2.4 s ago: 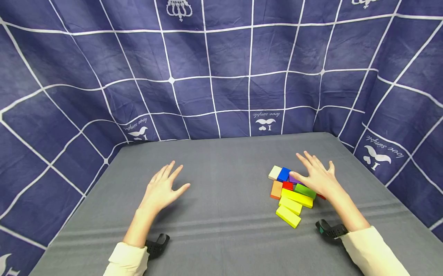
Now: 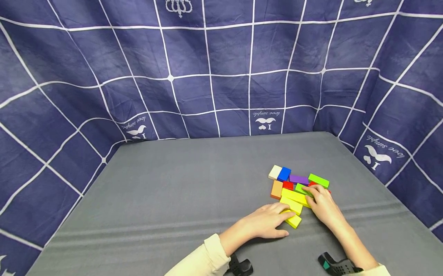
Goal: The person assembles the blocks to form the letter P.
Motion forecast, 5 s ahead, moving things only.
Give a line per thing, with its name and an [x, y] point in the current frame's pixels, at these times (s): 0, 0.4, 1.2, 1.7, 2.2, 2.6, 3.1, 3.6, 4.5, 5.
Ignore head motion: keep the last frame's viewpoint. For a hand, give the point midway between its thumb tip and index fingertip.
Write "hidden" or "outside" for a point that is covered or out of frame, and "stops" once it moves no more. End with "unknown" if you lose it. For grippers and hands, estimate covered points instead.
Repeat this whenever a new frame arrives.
short yellow block: [291, 219] [290, 225] [255, 208] [224, 202] [229, 217] [229, 217] [230, 220] [232, 220] stops
long yellow block: [296, 197] [296, 197] [296, 197] [296, 197] [296, 197] [303, 196] [294, 188] [266, 185] [234, 184] [232, 188]
left hand: [293, 228] [292, 231] [255, 213] [222, 198] [228, 212] [231, 218] [232, 226] [234, 225] stops
right hand: [305, 195] [298, 199] [298, 201] [298, 201] [299, 202] [307, 201] [296, 194] [264, 184] [230, 182] [226, 184]

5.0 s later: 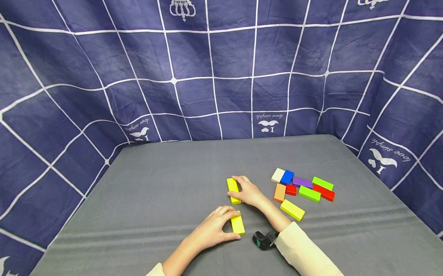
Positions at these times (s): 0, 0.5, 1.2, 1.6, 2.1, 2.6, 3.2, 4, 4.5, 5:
long yellow block: [234, 190] [234, 194] [236, 197] [236, 197] [236, 197] [237, 200] [237, 202] stops
white block: [278, 176] [278, 176] [278, 176] [278, 176] [278, 176] [278, 176] [278, 176] [276, 176] [275, 176] [265, 174]
right hand: [228, 186] [229, 190] [230, 192] [231, 192] [231, 192] [231, 194] [233, 198] [268, 172] [271, 175] [259, 173]

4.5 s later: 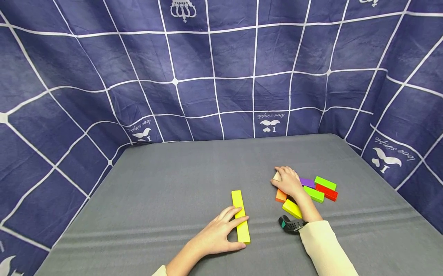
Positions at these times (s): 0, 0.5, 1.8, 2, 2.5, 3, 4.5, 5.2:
short yellow block: [243, 232] [243, 232] [243, 232] [243, 232] [245, 234] [249, 244] [250, 253] [250, 253]
long yellow block: [238, 204] [238, 204] [238, 204] [238, 204] [241, 206] [244, 212] [245, 220] [245, 220]
white block: [277, 176] [267, 174] [234, 185] [235, 185] [238, 187] [240, 193] stops
blue block: [290, 177] [290, 177] [290, 177] [290, 177] [290, 177] [290, 177] [289, 177] [255, 183]
right hand: [273, 175] [261, 173] [229, 181] [230, 182] [233, 184] [235, 191] [284, 176] [254, 179]

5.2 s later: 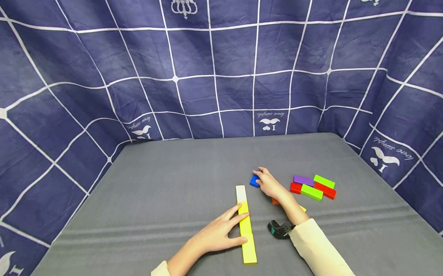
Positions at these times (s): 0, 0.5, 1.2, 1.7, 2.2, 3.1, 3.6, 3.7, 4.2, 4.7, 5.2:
short yellow block: [249, 250] [249, 250] [249, 250] [250, 256] [251, 262] stops
long yellow block: [244, 217] [244, 217] [244, 217] [245, 222] [246, 226] stops
blue block: [255, 181] [241, 178] [239, 179] [239, 183] stops
orange block: [276, 202] [276, 202] [276, 202] [276, 202] [276, 202] [276, 202] [270, 188] [268, 186] [255, 170] [237, 170] [237, 169]
right hand: [254, 178] [237, 175] [235, 178] [235, 181] [235, 184] [273, 188] [267, 192] [264, 189] [249, 168] [233, 171] [234, 171]

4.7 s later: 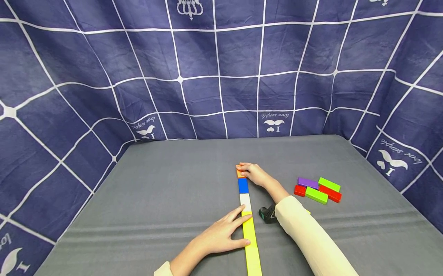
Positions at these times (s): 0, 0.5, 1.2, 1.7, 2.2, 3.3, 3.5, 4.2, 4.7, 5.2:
long yellow block: [249, 229] [249, 229] [249, 230] [249, 235] [250, 238] stops
right hand: [236, 172] [238, 172] [239, 173] [238, 177] [239, 178] [294, 186] [303, 189] [315, 197] stops

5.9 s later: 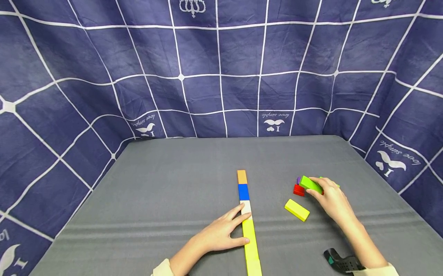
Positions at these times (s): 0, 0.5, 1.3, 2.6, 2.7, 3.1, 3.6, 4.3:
green block: [311, 186] [286, 179] [259, 171] [255, 174] stops
right hand: [309, 187] [283, 181] [255, 173] [251, 175] [253, 174] [270, 171] [298, 178] [306, 183]

